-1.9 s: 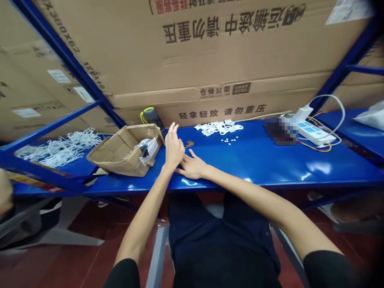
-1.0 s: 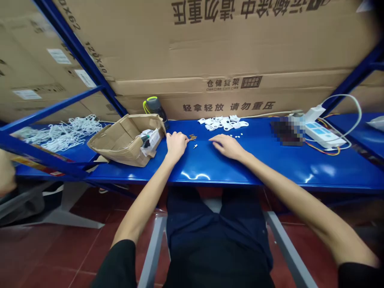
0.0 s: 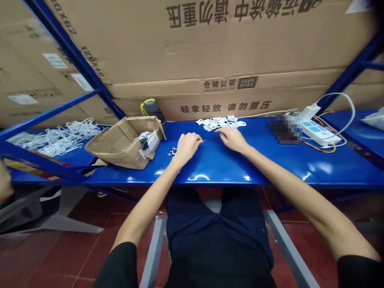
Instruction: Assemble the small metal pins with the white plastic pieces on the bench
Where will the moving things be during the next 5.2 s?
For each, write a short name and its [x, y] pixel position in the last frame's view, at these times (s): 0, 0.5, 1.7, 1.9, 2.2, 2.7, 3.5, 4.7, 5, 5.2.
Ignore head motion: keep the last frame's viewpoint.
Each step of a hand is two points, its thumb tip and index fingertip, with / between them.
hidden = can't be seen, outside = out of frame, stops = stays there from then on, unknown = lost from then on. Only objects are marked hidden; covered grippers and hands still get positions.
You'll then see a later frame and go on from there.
small brass pin: [204, 141] [217, 139] [218, 137] [218, 137] [218, 136] [219, 138] [219, 139] [214, 150] stops
small white plastic piece: hidden hidden [225, 137] [223, 136] [222, 137] [221, 139] [219, 139] [213, 150] stops
left hand: [202, 140]/[201, 142] [217, 140]/[217, 138] [215, 137]/[214, 139] [215, 137]/[215, 138] [216, 137]/[215, 138] [217, 138]/[216, 139] [217, 139]/[217, 140] [208, 140]/[211, 141] stops
right hand: [221, 135]/[214, 133] [220, 139]/[218, 140] [226, 136]/[225, 138] [224, 137]/[222, 137] [222, 137]/[221, 136] [220, 138]/[221, 138] [219, 139]/[219, 139] [214, 150]/[214, 152] [214, 149]/[214, 151] [219, 141]/[216, 141]

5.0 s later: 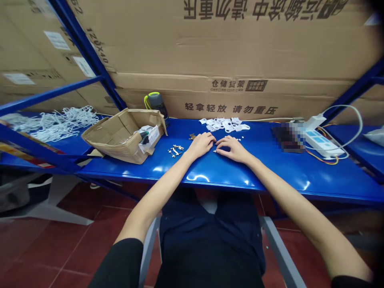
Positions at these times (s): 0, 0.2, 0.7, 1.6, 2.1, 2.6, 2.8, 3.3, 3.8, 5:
small brass pin: hidden hidden hidden [210, 140] [216, 141] stops
small white plastic piece: hidden hidden [226, 138] [226, 138] [221, 142] stops
left hand: [213, 142]/[216, 143] [212, 141]/[216, 142] [196, 134]/[198, 135] [206, 140]/[206, 141] [212, 142]/[212, 143] stops
right hand: [216, 151]/[215, 152] [222, 142]/[218, 142] [233, 137]/[229, 138] [227, 138]/[225, 136] [221, 143]/[220, 143] stops

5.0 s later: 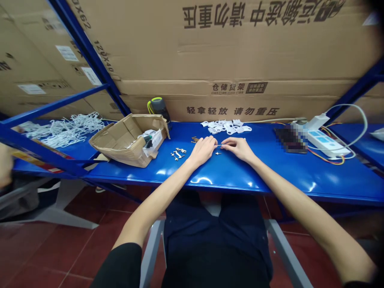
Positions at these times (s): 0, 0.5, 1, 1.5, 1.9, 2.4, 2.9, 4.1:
left hand: [217, 146]/[215, 146] [218, 147]/[216, 146] [218, 145]/[216, 146] [219, 145]/[217, 146] [215, 146]/[215, 146] [213, 145]/[216, 141] [214, 148]/[216, 141] [201, 142]/[204, 136]
right hand: [221, 146]/[221, 145] [221, 147]/[220, 147] [222, 145]/[222, 147] [221, 145]/[221, 147] [222, 148]/[220, 151] [223, 146]/[220, 140] [222, 147]/[220, 140] [235, 141]/[235, 143]

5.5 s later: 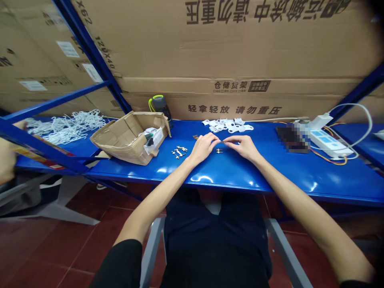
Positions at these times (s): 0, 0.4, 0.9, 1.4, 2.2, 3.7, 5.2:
left hand: [220, 140]/[219, 143] [220, 140]/[220, 143] [220, 139]/[220, 142] [220, 140]/[221, 143] [221, 140]/[223, 142] [219, 144]/[219, 145] [201, 143]/[204, 144]
right hand: [225, 143]/[223, 143] [224, 144]/[224, 143] [224, 143]/[225, 143] [223, 144]/[225, 144] [223, 142]/[224, 143] [223, 144]/[223, 146] [234, 139]/[232, 142]

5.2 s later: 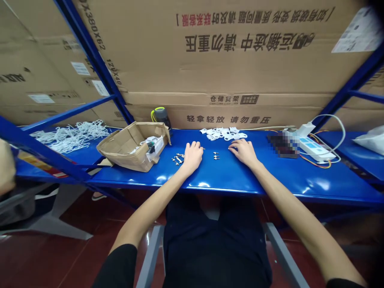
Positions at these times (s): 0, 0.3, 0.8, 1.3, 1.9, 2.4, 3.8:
small brass pin: [203, 149] [212, 141] [220, 143] [218, 138] stops
small white plastic piece: hidden [229, 147] [226, 149] [220, 139] stops
left hand: [200, 150]/[202, 151] [211, 144]/[212, 148] [218, 143]/[220, 144] [216, 141]/[218, 140] stops
right hand: [230, 146]/[228, 149] [229, 147]/[228, 148] [226, 149]/[225, 150] [221, 139]/[220, 138] [221, 142]/[221, 140] stops

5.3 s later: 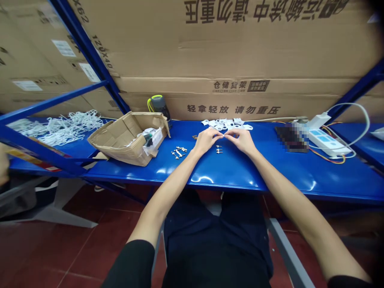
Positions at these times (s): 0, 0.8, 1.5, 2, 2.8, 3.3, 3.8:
small brass pin: [224, 135] [218, 144] stops
small white plastic piece: [224, 135] [217, 144] stops
left hand: [222, 137]/[223, 136] [213, 137]/[219, 135] stops
right hand: [224, 134]/[224, 137] [219, 144]/[218, 145] [219, 144]/[219, 146] [223, 139]/[220, 137] [223, 141]/[222, 138] [219, 146]/[219, 147] [220, 145]/[219, 146]

